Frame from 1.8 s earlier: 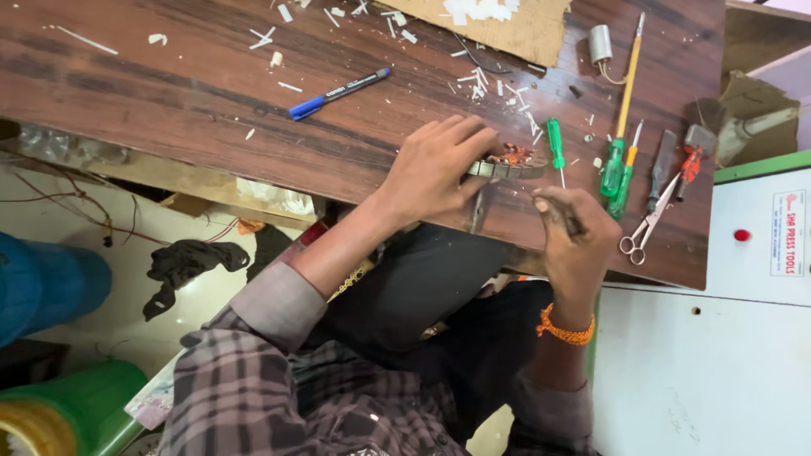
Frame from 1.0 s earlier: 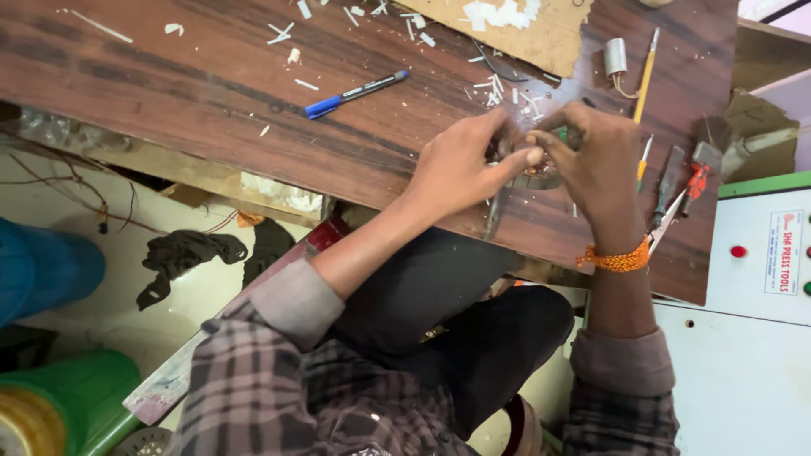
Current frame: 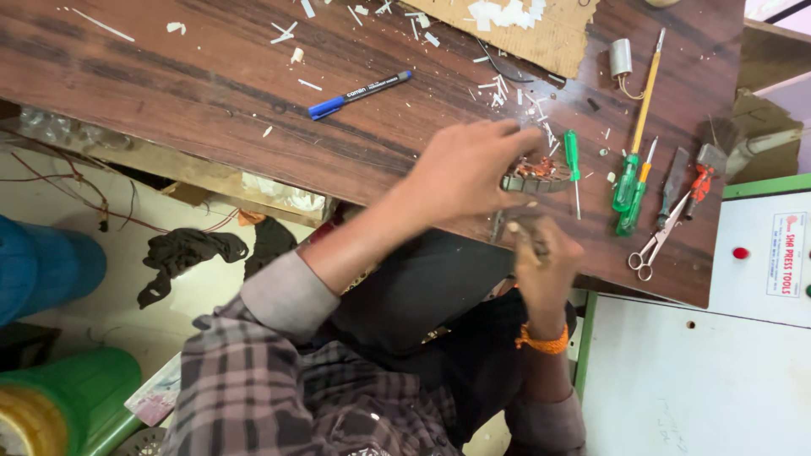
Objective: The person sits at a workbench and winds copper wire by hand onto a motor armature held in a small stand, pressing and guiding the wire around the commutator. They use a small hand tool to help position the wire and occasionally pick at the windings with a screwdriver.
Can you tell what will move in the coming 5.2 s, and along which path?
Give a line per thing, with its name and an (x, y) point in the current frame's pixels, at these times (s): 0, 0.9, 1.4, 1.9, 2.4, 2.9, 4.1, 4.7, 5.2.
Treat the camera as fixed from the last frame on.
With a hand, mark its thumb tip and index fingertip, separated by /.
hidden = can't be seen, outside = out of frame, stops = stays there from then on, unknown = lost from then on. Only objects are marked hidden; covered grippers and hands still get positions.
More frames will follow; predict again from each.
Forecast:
left hand: (528, 206)/(529, 153) (517, 173)/(545, 157) (548, 160)/(530, 132) (520, 163)/(534, 155) (519, 183)/(546, 153) (513, 187)/(529, 151) (523, 151)/(539, 141) (517, 151)/(536, 145) (518, 181)/(547, 143)
right hand: (520, 226)/(524, 223) (581, 152)/(583, 145) (542, 127)/(562, 119) (540, 206)/(545, 198) (557, 216)/(564, 210) (566, 181)/(572, 177) (541, 174)/(551, 163) (517, 209)/(516, 201) (555, 210)/(566, 205)

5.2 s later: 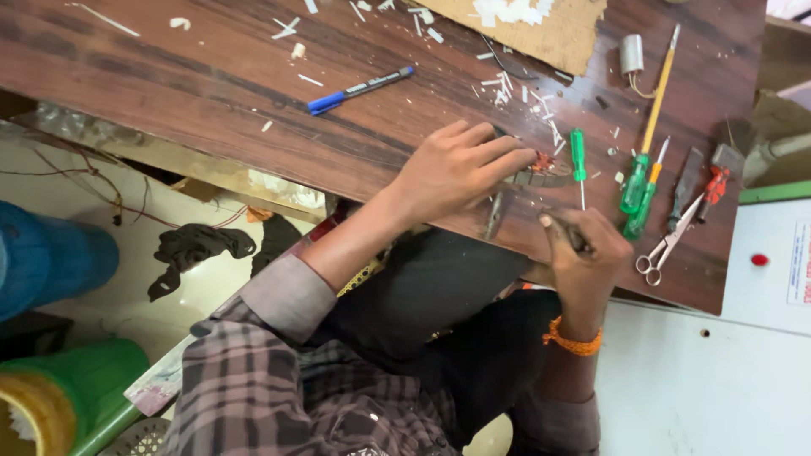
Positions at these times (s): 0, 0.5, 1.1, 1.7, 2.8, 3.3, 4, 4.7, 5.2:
copper-wound motor armature with steel shaft: (518, 174) (512, 174) (511, 171) (504, 169) (507, 173) (508, 173) (501, 165) (498, 166) (504, 172)
left hand: (505, 186)/(534, 148) (503, 187)/(515, 155) (513, 171)/(517, 145) (497, 153)/(514, 145) (487, 179)/(512, 150) (490, 177)/(512, 152) (500, 149)/(516, 139) (499, 148)/(501, 142) (484, 181)/(514, 149)
right hand: (544, 217)/(555, 212) (548, 188)/(553, 184) (540, 131)/(555, 125) (514, 175)/(526, 161) (555, 216)/(562, 212) (552, 133)/(561, 126) (518, 156)/(530, 148) (484, 211)/(483, 205) (556, 212)/(560, 209)

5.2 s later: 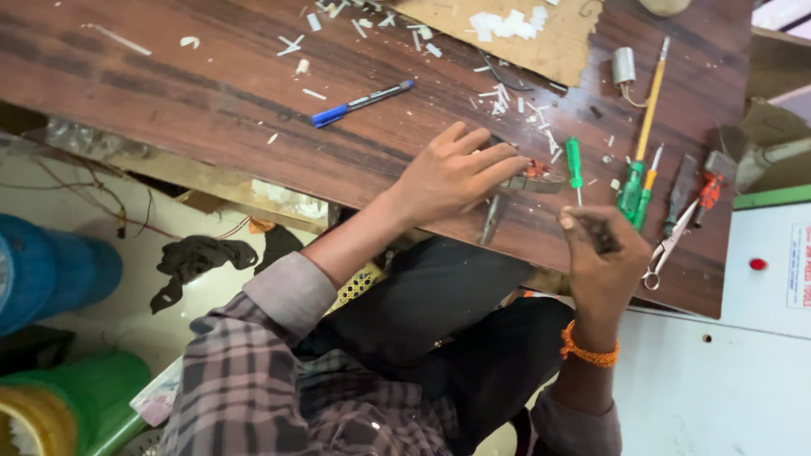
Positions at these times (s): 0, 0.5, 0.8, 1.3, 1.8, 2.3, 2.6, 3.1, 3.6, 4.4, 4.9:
left hand: (494, 188)/(522, 157) (502, 188)/(518, 159) (498, 187)/(514, 162) (497, 189)/(510, 164) (508, 198)/(511, 163) (523, 156)/(526, 140) (496, 159)/(511, 154) (507, 191)/(518, 155) (500, 194)/(515, 160) (529, 151)/(509, 122) (500, 163)/(515, 157)
right hand: (566, 218)/(569, 214) (555, 168)/(561, 164) (560, 175)/(566, 171) (557, 175)/(567, 169) (528, 133)/(544, 126) (527, 148)/(543, 133) (511, 192)/(524, 182) (488, 216)/(489, 207) (557, 215)/(559, 212) (529, 123)/(538, 115) (520, 198)/(533, 189)

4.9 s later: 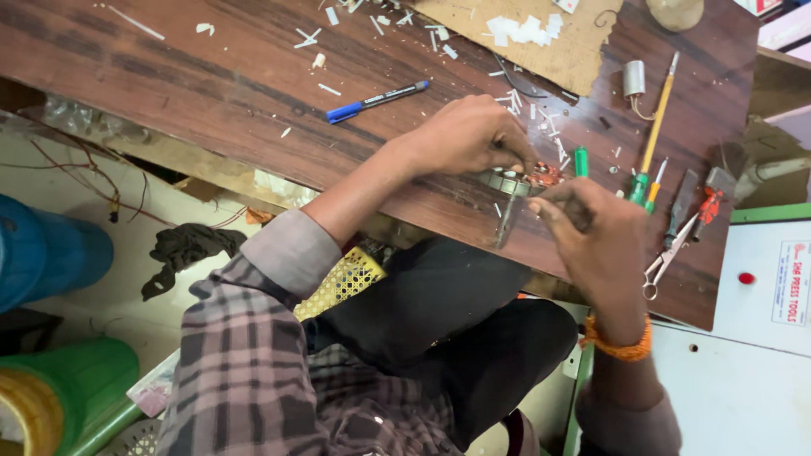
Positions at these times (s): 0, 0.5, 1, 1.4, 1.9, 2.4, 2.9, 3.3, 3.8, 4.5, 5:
left hand: (515, 170)/(530, 165) (520, 209)/(540, 170) (504, 189)/(534, 164) (508, 201)/(520, 164) (536, 171)/(541, 157) (512, 170)/(530, 169) (515, 163)/(525, 157) (509, 201)/(536, 166) (502, 200)/(526, 168) (510, 195)/(528, 169) (509, 201)/(522, 167)
right hand: (533, 206)/(546, 198) (521, 233)/(532, 233) (560, 199)/(569, 194) (545, 156)/(552, 148) (540, 168)/(549, 162) (522, 215)/(528, 211) (486, 230)/(490, 230) (525, 234)/(527, 229) (551, 195)/(559, 189) (555, 173)/(566, 159) (561, 178)/(568, 162)

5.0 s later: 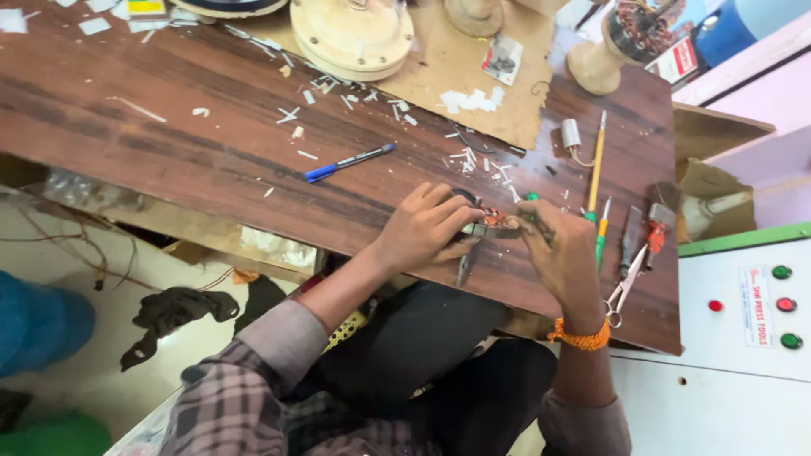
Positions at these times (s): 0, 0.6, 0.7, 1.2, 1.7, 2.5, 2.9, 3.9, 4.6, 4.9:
left hand: (472, 243)/(479, 212) (475, 240)/(473, 212) (475, 241)/(473, 213) (481, 236)/(476, 209) (494, 201)/(490, 179) (472, 211)/(484, 200) (472, 214)/(484, 204) (469, 223)/(476, 198) (468, 230)/(474, 207) (470, 228)/(475, 206)
right hand: (515, 220)/(519, 206) (515, 208)/(520, 196) (511, 199)/(518, 189) (488, 186)/(506, 175) (494, 185)/(521, 180) (503, 230)/(503, 220) (466, 272)/(470, 270) (508, 258)/(512, 246) (507, 191)/(515, 187) (493, 183)/(504, 175)

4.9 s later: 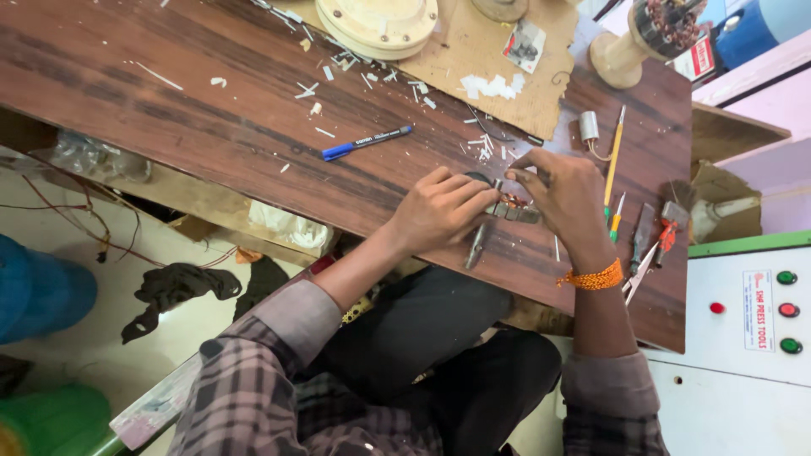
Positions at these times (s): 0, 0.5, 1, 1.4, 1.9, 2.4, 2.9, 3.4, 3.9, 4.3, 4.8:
left hand: (485, 219)/(493, 196) (514, 182)/(484, 173) (493, 192)/(507, 186) (485, 194)/(500, 186) (495, 234)/(511, 202) (486, 224)/(500, 194) (488, 226)/(497, 197) (517, 190)/(504, 154) (488, 196)/(500, 187) (495, 230)/(506, 188) (490, 225)/(495, 198)
right hand: (510, 175)/(521, 167) (520, 156)/(534, 150) (505, 205)/(513, 194) (496, 230)/(500, 218) (488, 252)/(491, 246) (528, 239)/(532, 228) (536, 211)/(543, 202) (519, 176)/(532, 169) (498, 223)/(506, 214) (487, 249)/(493, 245) (536, 223)/(544, 222)

